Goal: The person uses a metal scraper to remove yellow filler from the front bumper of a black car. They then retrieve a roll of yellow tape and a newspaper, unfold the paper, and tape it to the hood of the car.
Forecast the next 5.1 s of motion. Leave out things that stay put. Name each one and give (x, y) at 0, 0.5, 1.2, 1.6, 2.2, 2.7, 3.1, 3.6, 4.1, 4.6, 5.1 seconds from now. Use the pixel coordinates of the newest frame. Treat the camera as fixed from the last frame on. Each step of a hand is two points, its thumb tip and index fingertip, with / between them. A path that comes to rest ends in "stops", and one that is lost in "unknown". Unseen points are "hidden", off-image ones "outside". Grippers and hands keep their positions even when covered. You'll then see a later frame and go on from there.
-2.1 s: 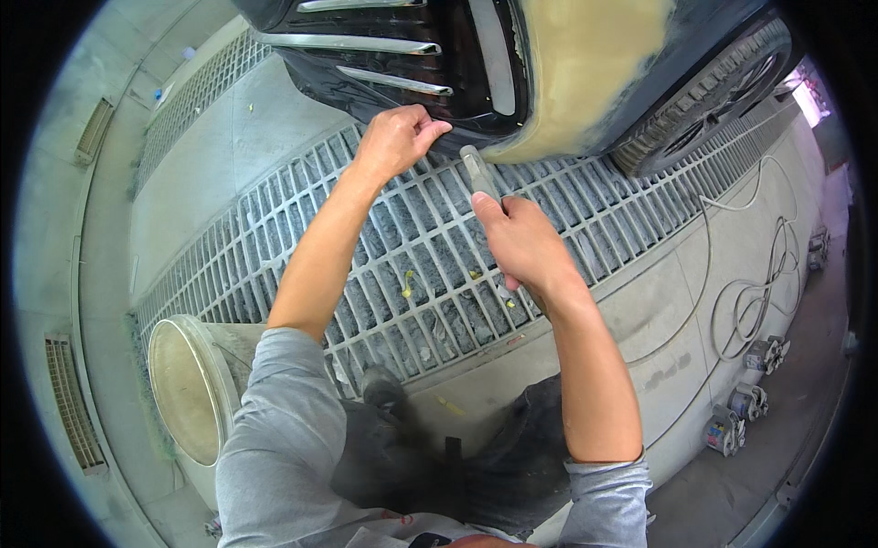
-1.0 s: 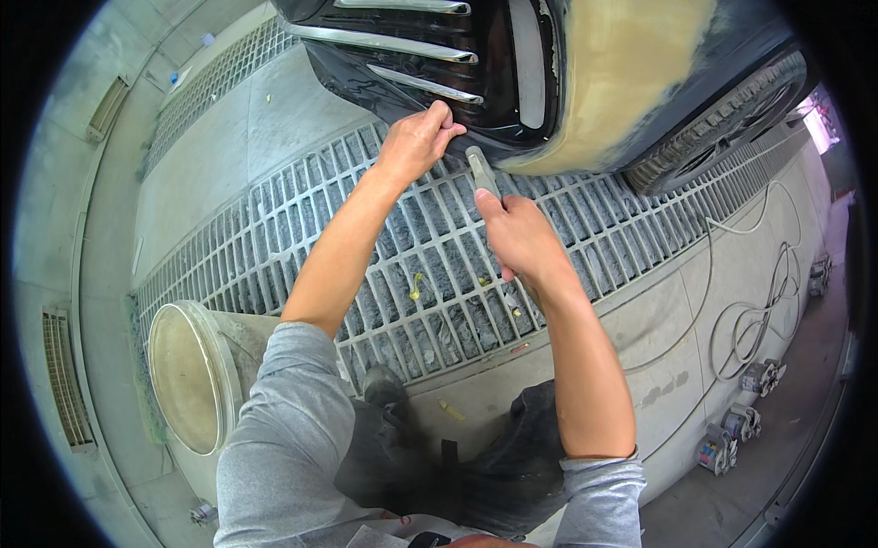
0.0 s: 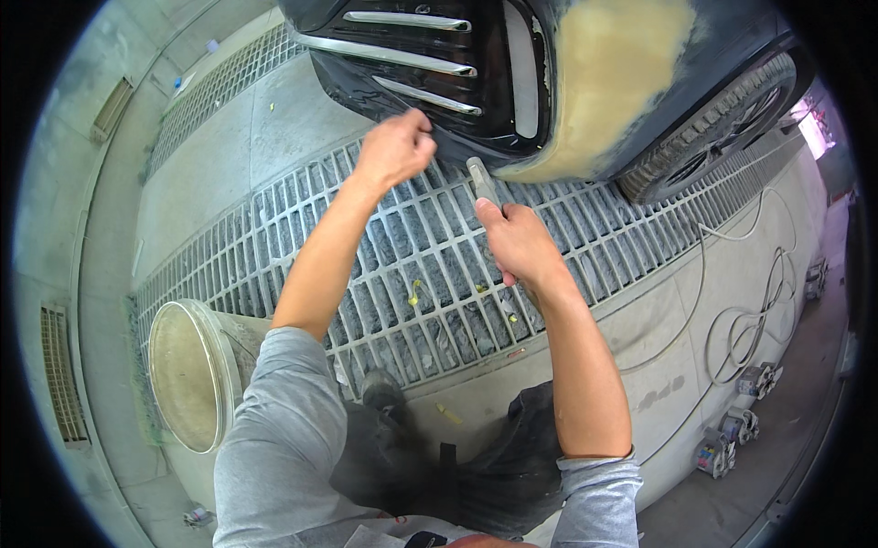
metal air blow gun with hose: (484, 188) (490, 192) (552, 189) (560, 197) (585, 145) (591, 139) (603, 111) outside outside outside outside
left hand: (431, 133)/(421, 129) (451, 133)/(430, 137) (465, 140)/(455, 140) (528, 151)/(516, 139) (543, 67)/(531, 84) (533, 23)/(535, 52) (519, 52)/(518, 52) (511, 56)/(508, 49) (526, 57)/(515, 50) (551, 72)/(527, 50) (540, 68)/(527, 58)
right hand: (482, 199)/(490, 237) (489, 209)/(499, 243) (551, 206)/(548, 246) (554, 211)/(553, 245) (584, 161)/(569, 197) (594, 162)/(574, 200) (618, 135)/(627, 174) (629, 22)/(658, 27) outside outside outside

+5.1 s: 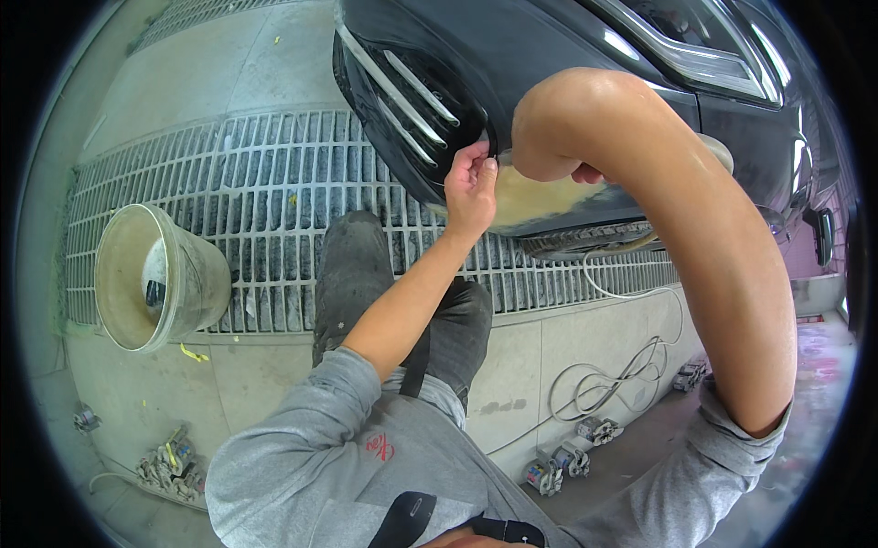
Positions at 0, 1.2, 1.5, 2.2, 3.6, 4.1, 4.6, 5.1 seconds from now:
metal air blow gun with hose: (508, 158) (515, 162) (507, 160) (508, 165) (511, 169) (517, 171) (515, 171) (517, 178)
left hand: (494, 160)/(490, 147) (488, 153)/(486, 150) (489, 162)/(485, 152) (486, 166)/(483, 155) (484, 167)/(482, 155) (485, 168)/(482, 157) (487, 166)/(482, 154) (480, 178)/(476, 170)
right hand: (560, 149)/(576, 168) (571, 171)/(580, 189) (559, 164)/(567, 181) (563, 173)/(571, 192) (557, 181)/(571, 199) (555, 183)/(574, 205) (542, 183)/(572, 206) (540, 187)/(569, 208)

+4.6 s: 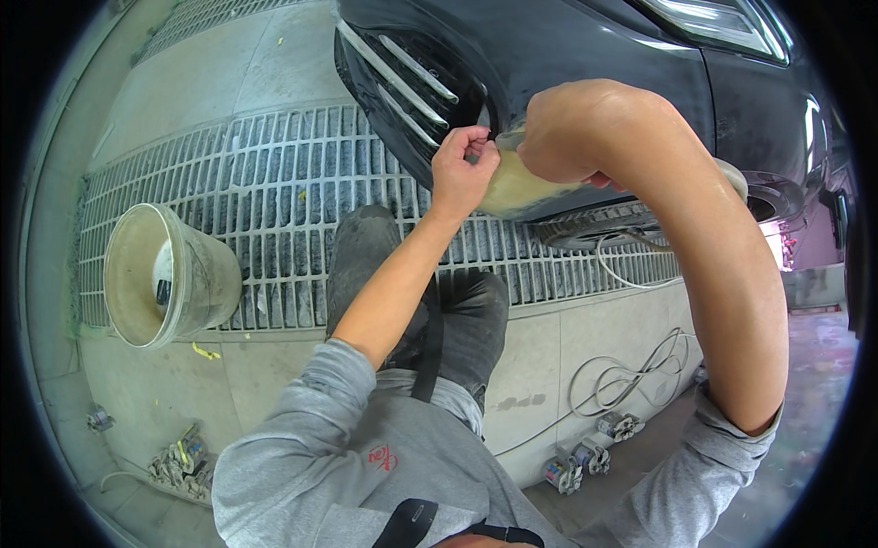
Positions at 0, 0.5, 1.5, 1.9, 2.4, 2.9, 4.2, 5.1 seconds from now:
metal air blow gun with hose: (514, 140) (518, 147) (517, 148) (515, 152) (513, 151) (515, 153) (518, 156) (521, 160)
left hand: (492, 146)/(486, 134) (486, 159)/(482, 151) (489, 151)/(485, 141) (491, 151)/(486, 141) (490, 150)/(486, 140) (488, 152)/(484, 142) (486, 155)/(482, 147) (485, 157)/(480, 150)
right hand: (545, 151)/(580, 175) (542, 154)/(576, 177) (541, 157)/(581, 180) (541, 161)/(581, 186) (545, 164)/(570, 184) (536, 164)/(574, 186) (539, 169)/(574, 189) (539, 171)/(574, 192)

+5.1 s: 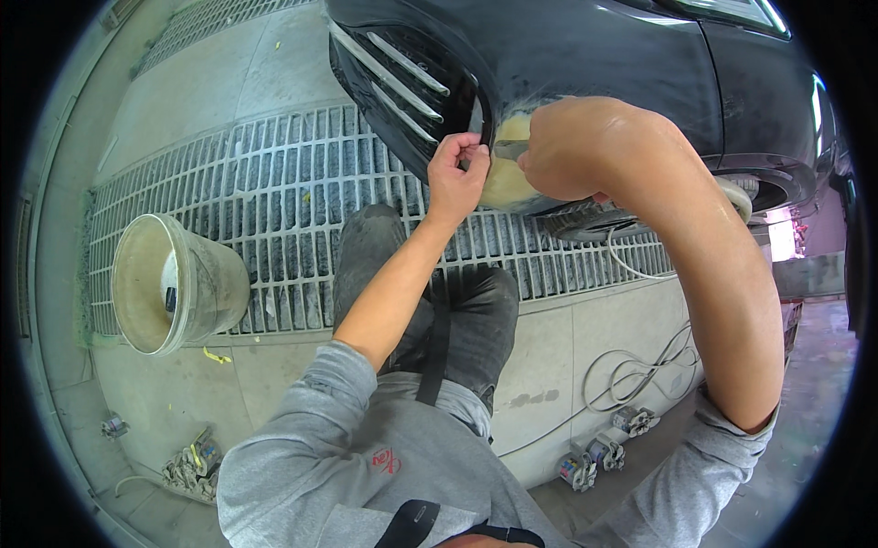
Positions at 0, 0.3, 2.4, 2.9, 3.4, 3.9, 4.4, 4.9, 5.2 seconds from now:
metal air blow gun with hose: (514, 149) (511, 152) (511, 154) (513, 156) (513, 158) (511, 162) (512, 162) (515, 167) (516, 174)
right hand: (534, 160)/(573, 181) (532, 163)/(574, 187) (529, 168)/(571, 188) (534, 167)/(572, 189) (530, 171)/(571, 194) (527, 175)/(569, 196) (529, 177)/(568, 197) (526, 180)/(564, 199) (528, 187)/(560, 204)

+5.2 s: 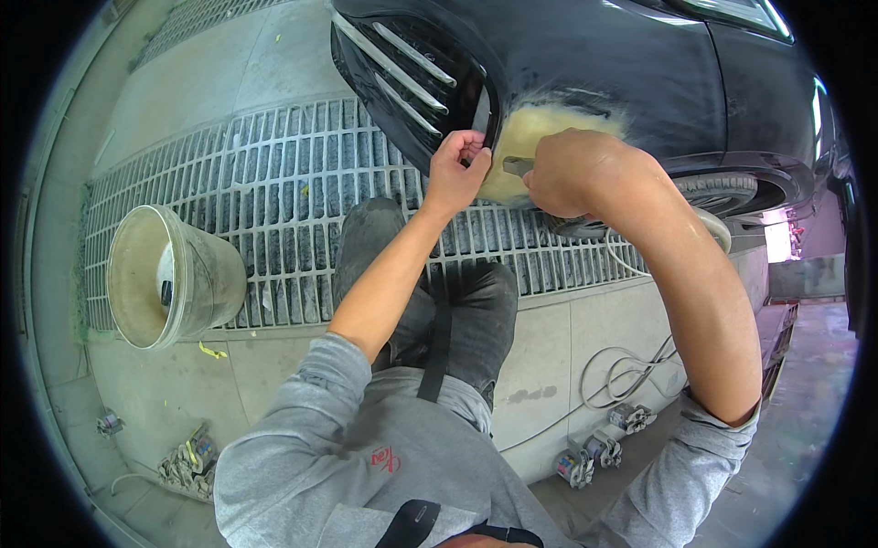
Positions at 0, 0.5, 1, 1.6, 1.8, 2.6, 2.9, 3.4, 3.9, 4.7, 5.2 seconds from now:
metal air blow gun with hose: (523, 166) (519, 169) (516, 172) (516, 174) (516, 176) (519, 179) (511, 189) (513, 193) (520, 157) (517, 211) (468, 215)
left hand: (486, 153)/(481, 139) (485, 159)/(480, 146) (480, 168)/(475, 156) (481, 162)/(478, 149) (480, 165)/(477, 153) (480, 164)/(476, 152) (472, 177)/(462, 161) (466, 179)/(456, 166) (477, 126)/(475, 127) (517, 218)/(490, 174) (437, 210)/(424, 170)
right hand: (534, 179)/(566, 197) (530, 183)/(562, 197) (525, 184)/(559, 202) (525, 188)/(560, 204) (526, 190)/(559, 204) (529, 192)/(559, 205) (515, 198)/(545, 215) (521, 201)/(549, 223) (528, 175)/(546, 201) (515, 229)/(496, 242) (468, 222)/(459, 251)

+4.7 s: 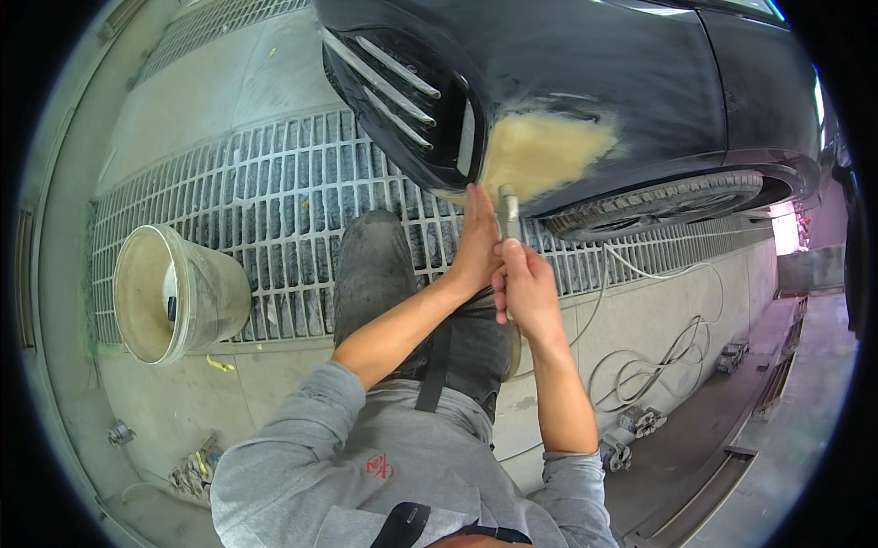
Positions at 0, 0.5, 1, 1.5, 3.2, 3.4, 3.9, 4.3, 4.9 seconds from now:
metal air blow gun with hose: (510, 222) (464, 226) (513, 247) (510, 245) (477, 222) (486, 224) (466, 230) (504, 228) (458, 235)
left hand: (513, 227)/(485, 183) (435, 220)/(420, 181) (438, 197)/(438, 180) (458, 211)/(463, 194) (384, 226)/(430, 212) (447, 197)/(498, 197) (431, 176)/(454, 175) (460, 195)/(504, 196) (437, 176)/(480, 185)
right hand: (508, 241)/(491, 254) (464, 234)/(456, 263) (510, 249)/(498, 267) (508, 251)/(496, 269) (469, 232)/(449, 230) (479, 232)/(456, 236) (464, 238)/(446, 251) (497, 239)/(475, 244) (458, 248)/(446, 264)

